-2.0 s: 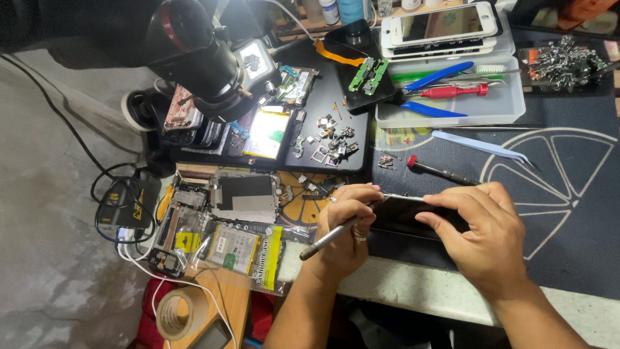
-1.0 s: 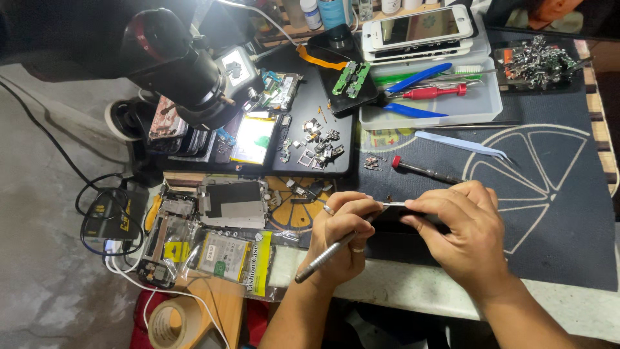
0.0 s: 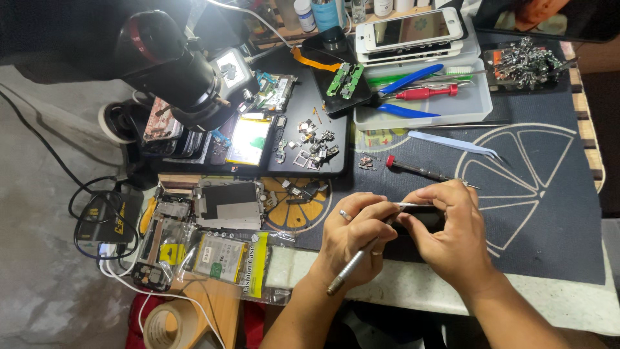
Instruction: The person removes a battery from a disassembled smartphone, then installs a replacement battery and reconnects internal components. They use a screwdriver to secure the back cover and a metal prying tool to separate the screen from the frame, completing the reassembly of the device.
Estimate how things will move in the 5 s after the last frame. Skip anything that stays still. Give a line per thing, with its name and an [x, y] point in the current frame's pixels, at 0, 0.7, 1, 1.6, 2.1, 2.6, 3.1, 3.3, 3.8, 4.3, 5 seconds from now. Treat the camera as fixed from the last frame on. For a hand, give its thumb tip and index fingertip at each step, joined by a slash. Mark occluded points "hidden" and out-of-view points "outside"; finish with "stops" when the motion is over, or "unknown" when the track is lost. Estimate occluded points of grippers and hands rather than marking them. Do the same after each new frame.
silver metal prying tool: [356, 259] [341, 239] [338, 246] [358, 246] [366, 248] [373, 256] [365, 250] [368, 261] [356, 272] [347, 251] [341, 218]
left hand: [396, 226]/[385, 222] [380, 220]/[371, 218] [377, 222]/[367, 220] [394, 220]/[387, 216] [404, 222]/[395, 218] [407, 226]/[403, 226] [403, 221]/[394, 219] [401, 225]/[394, 226] [387, 228]/[383, 232] [384, 222]/[374, 220] [381, 209]/[373, 207]
right hand: [401, 216]/[421, 190] [403, 214]/[432, 187] [416, 213]/[435, 189] [417, 211]/[434, 189] [419, 210]/[439, 191] [420, 211]/[440, 192] [420, 211]/[444, 193] [420, 211]/[444, 193] [418, 211]/[442, 192] [416, 208]/[440, 194] [412, 209]/[440, 194]

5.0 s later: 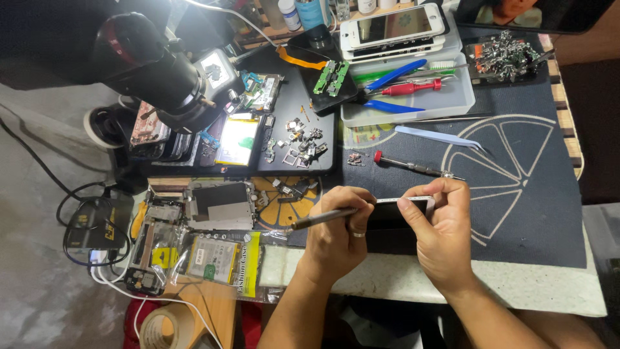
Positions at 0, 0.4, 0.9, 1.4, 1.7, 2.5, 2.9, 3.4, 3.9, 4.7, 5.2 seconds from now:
white smartphone with black screen: [385, 213] [383, 213] [373, 212] [369, 213] [368, 215] [369, 214] [373, 213] [388, 214] [366, 215] stops
silver metal prying tool: [330, 215] [339, 257] [327, 266] [308, 260] [295, 224] [310, 265] [323, 266] [355, 269] [317, 275] [293, 230] [290, 203]
left hand: [370, 205]/[362, 203] [373, 221]/[365, 222] [353, 223]/[345, 227] [339, 224]/[331, 226] [332, 215]/[322, 209] [347, 229]/[336, 230] [358, 228]/[352, 230] [381, 230]/[381, 232] [339, 235]/[338, 235] [327, 217]/[316, 214] [323, 205]/[312, 200]

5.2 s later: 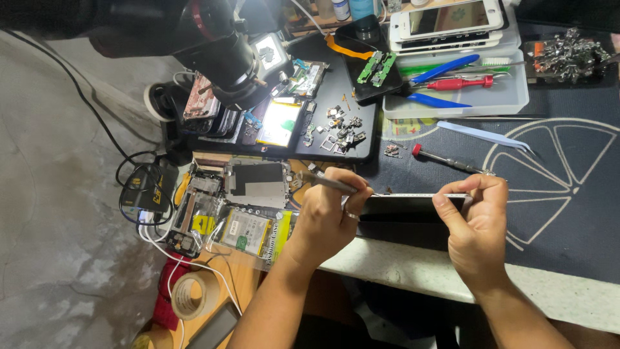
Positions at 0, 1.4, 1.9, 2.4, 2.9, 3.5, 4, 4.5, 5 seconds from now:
white smartphone with black screen: [403, 207] [401, 208] [404, 206] [408, 207] [405, 210] [382, 212] [381, 210] [381, 215] [381, 215]
silver metal prying tool: [335, 184] [333, 187] [344, 243] [344, 249] [338, 217] [330, 257] [324, 261] [320, 235] [320, 197]
left hand: [367, 189]/[357, 183] [368, 191]/[358, 186] [378, 214]/[374, 215] [385, 214]/[376, 217] [380, 208]/[371, 206] [366, 228]/[356, 226] [353, 227]/[345, 224] [350, 219]/[342, 216] [348, 202]/[341, 197]
right hand: [438, 198]/[464, 185] [438, 199]/[464, 187] [438, 197]/[463, 187] [433, 197]/[462, 189] [432, 200]/[456, 187] [396, 212]/[394, 203] [391, 216]/[399, 200] stops

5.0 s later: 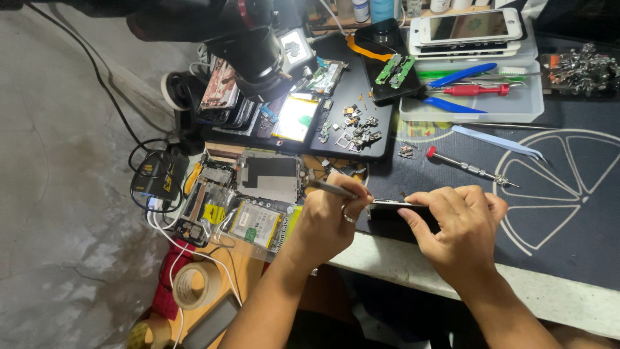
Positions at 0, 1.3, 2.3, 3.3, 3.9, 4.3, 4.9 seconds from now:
silver metal prying tool: [338, 191] [356, 251] [357, 194] [365, 269] [357, 253] [362, 190] [367, 266]
left hand: [365, 197]/[359, 191] [386, 220]/[385, 222] [390, 201]/[382, 194] [389, 231]/[390, 229] [390, 221]/[390, 221] [395, 199]/[385, 192] [390, 228]/[392, 223]
right hand: [402, 213]/[413, 202] [407, 204]/[416, 199] stops

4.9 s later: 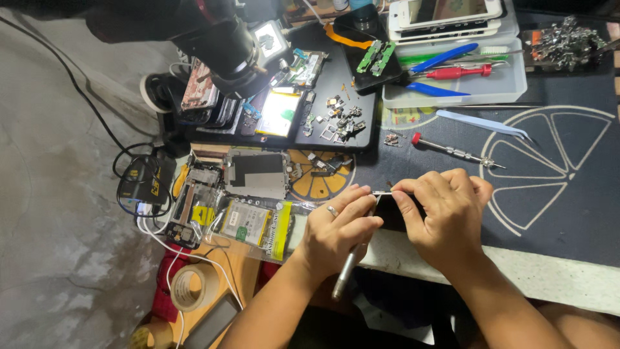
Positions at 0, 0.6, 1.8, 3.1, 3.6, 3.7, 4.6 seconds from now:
white smartphone with black screen: [389, 207] [382, 206] [389, 205] [424, 201] [429, 199] stops
silver metal prying tool: [352, 258] [335, 267] [294, 202] [335, 194] [347, 214] [346, 215] [352, 216]
left hand: [375, 218]/[375, 213] [353, 221]/[353, 220] [333, 198]/[323, 191] [372, 187]/[360, 183] [384, 201]/[369, 199] [384, 201]/[369, 200] [389, 201]/[375, 199]
right hand: [394, 192]/[398, 191] [391, 193]/[398, 192] [390, 193]/[396, 193] [435, 207]/[436, 190] [439, 206]/[443, 188] [438, 206]/[443, 188] [449, 202]/[443, 190]

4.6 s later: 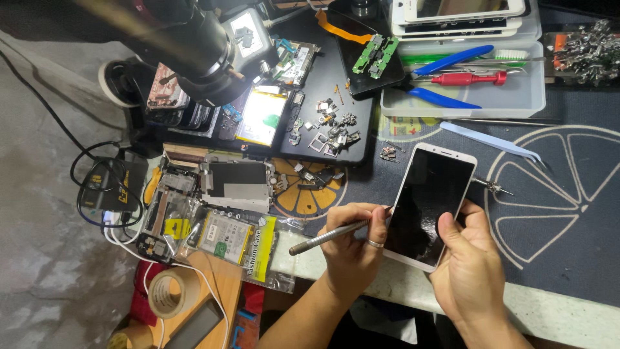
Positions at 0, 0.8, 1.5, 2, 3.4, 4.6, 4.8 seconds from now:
white smartphone with black screen: [427, 207] [430, 209] [445, 208] [446, 201] [447, 198] [456, 197] [456, 198]
silver metal prying tool: [339, 232] [338, 235] [356, 274] [347, 274] [337, 253] [339, 222] [337, 229]
left hand: [382, 214]/[366, 213] [385, 218]/[367, 215] [401, 232]/[380, 238] [391, 234]/[374, 241] [386, 234]/[370, 232] [382, 229]/[366, 221] [383, 231]/[366, 223]
right hand: [449, 213]/[443, 197] [452, 216]/[445, 197] [466, 215]/[458, 193] [467, 211]/[462, 196] [467, 210]/[467, 195] [472, 208]/[474, 190] [473, 207]/[474, 189]

